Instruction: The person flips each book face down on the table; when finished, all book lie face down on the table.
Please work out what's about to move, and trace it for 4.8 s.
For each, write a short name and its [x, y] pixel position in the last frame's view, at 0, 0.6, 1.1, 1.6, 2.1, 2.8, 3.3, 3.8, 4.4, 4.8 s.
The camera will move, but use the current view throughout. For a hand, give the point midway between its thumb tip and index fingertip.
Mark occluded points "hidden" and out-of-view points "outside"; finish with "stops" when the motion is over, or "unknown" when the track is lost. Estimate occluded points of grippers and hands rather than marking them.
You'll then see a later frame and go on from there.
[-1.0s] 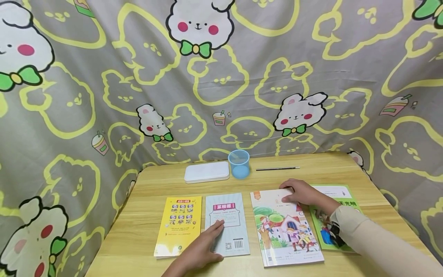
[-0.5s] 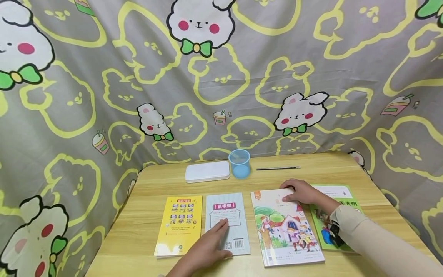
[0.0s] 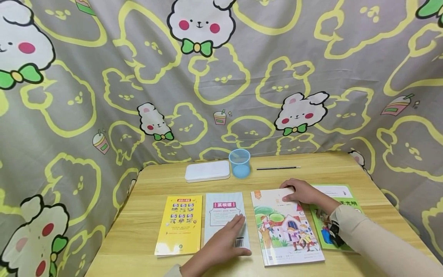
left hand: [249, 237] [271, 244] [272, 251] unknown
right hand: [282, 195] [282, 195] [282, 195] [282, 195] [282, 195] [282, 195] [282, 195] [280, 195] [269, 190] [264, 184]

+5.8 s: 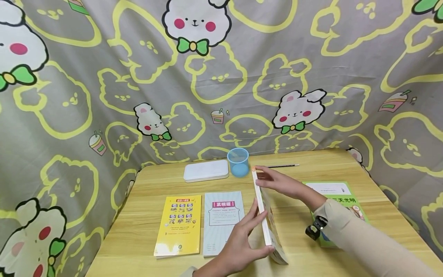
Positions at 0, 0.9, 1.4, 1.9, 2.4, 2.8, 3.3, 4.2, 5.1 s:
cream book with colorful cartoon cover: [269, 215] [256, 210] [262, 210] [267, 210] [271, 211] [274, 212] [277, 213] [283, 216] [286, 218]
left hand: [273, 231] [270, 225] [271, 221] [273, 218] [278, 221] [283, 222] [288, 235] [283, 248] [287, 247]
right hand: [256, 175] [254, 172] [259, 172] [262, 172] [267, 173] [271, 176] [276, 178] [290, 186] [296, 189]

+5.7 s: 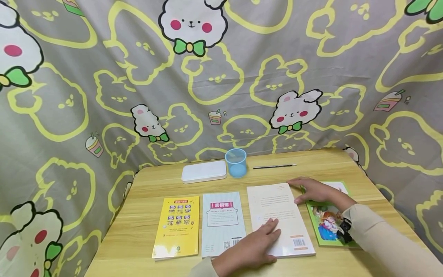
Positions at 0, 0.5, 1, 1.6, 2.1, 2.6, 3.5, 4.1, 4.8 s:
right hand: [292, 192] [289, 194] [289, 195] [296, 190] [311, 188] [327, 187] stops

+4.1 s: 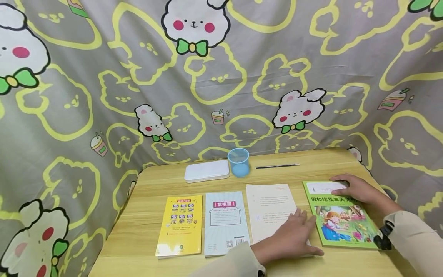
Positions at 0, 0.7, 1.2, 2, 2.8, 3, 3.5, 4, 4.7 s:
green book: [338, 213] [338, 213] [339, 213] [336, 213] [331, 213] [330, 212] [327, 211] [321, 209] [314, 204]
left hand: [324, 236] [333, 236] [332, 236] [331, 235] [331, 229] [331, 226] [328, 219] [329, 216] [332, 217]
right hand: [332, 187] [332, 187] [332, 188] [328, 189] [320, 188] [318, 187] [314, 184] [310, 180] [310, 169]

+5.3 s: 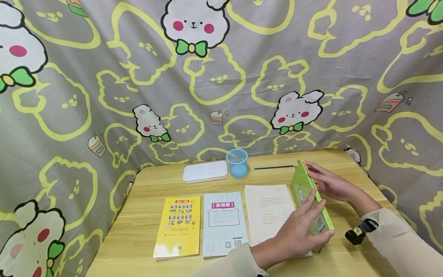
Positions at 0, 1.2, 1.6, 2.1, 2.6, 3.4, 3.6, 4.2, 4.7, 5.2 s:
green book: [311, 204] [318, 203] [320, 204] [323, 208] [328, 210] [329, 213] stops
left hand: [332, 217] [330, 222] [335, 225] [335, 231] [333, 238] [332, 243] stops
right hand: [308, 168] [314, 168] [320, 169] [323, 170] [329, 173] [337, 180] [338, 183] [336, 187] stops

